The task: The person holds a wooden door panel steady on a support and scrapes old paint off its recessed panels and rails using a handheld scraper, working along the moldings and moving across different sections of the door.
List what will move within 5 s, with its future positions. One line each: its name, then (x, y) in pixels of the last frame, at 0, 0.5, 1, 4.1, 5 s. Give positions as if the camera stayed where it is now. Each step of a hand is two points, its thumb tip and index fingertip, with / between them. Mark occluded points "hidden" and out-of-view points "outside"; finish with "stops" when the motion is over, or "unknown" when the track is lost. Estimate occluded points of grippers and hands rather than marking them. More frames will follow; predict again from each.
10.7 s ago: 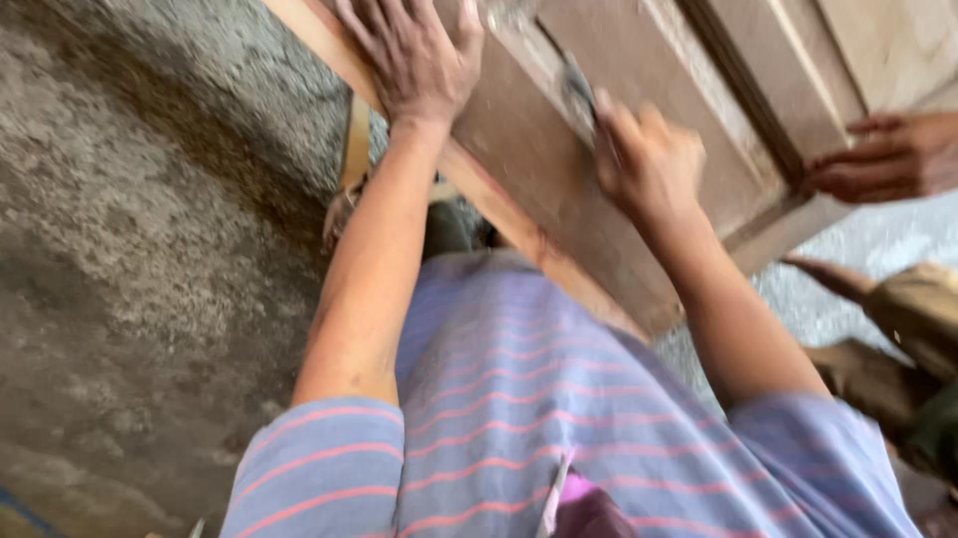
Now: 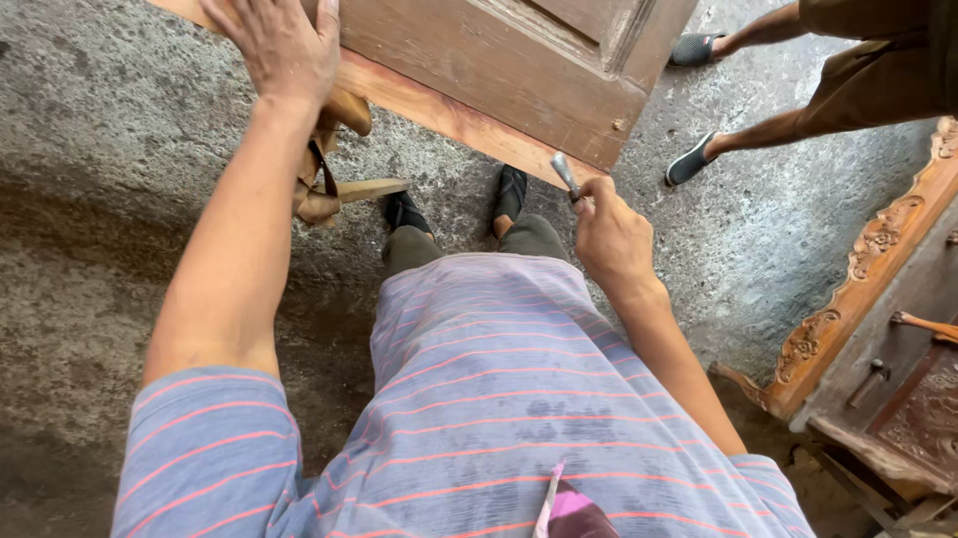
small metal hand scraper: (573, 188) (586, 106) (554, 96) (484, 53) (551, 93)
left hand: outside (331, 14)/outside (351, 55)/(272, 54) (366, 63)/(316, 74) (362, 60)/(294, 64)
right hand: (585, 203)/(595, 190) (587, 123)/(587, 106) (585, 119)/(581, 108) (517, 74)/(517, 65) (561, 97)/(566, 95)

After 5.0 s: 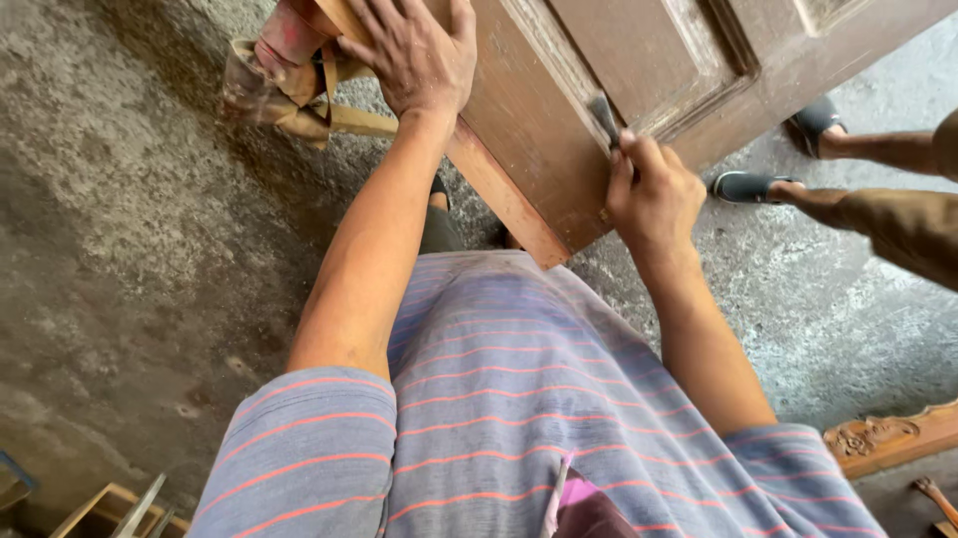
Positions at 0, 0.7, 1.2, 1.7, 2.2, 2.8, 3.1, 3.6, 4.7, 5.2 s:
small metal hand scraper: (612, 131) (587, 100) (609, 121) (574, 81) (555, 50) (551, 28) (562, 50) outside (581, 48) (608, 101)
left hand: outside (434, 10)/outside outside outside outside (470, 8)/outside (471, 34)/(424, 13) outside (484, 9)/outside outside
right hand: (619, 140)/(625, 141) (606, 131)/(613, 126) (609, 130)/(614, 121) (586, 104)/(593, 94) (570, 79)/(575, 70) (575, 60)/(574, 50) (572, 66)/(570, 49) (554, 25)/(559, 20) (605, 90)/(611, 77) (605, 108)/(613, 98)

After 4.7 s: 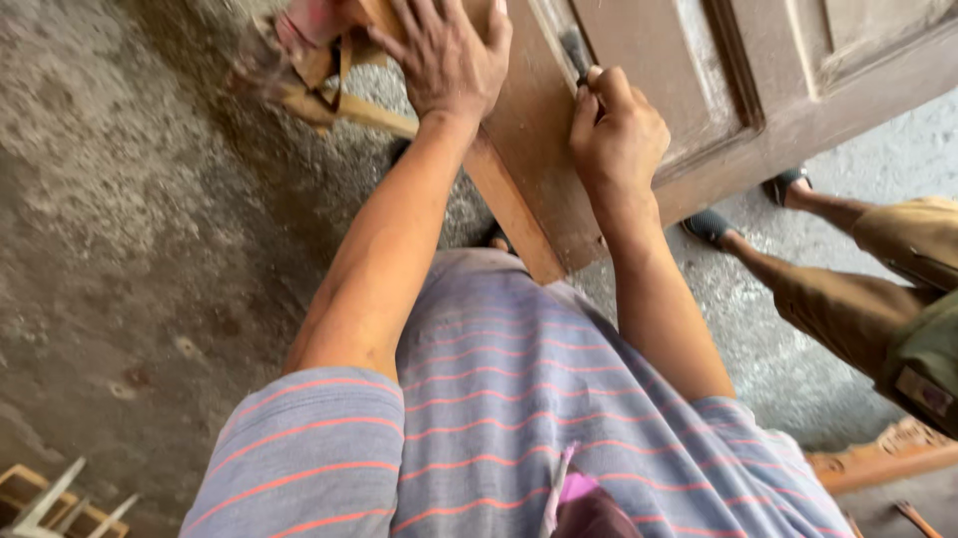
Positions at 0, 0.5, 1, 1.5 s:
small metal hand scraper: (582, 69) (602, 123) (632, 191) (628, 232)
left hand: (492, 17)/outside (488, 2)/outside outside outside
right hand: (600, 112)/(607, 101) (597, 130)/(606, 122) (624, 190)/(632, 179) (621, 252)/(644, 226)

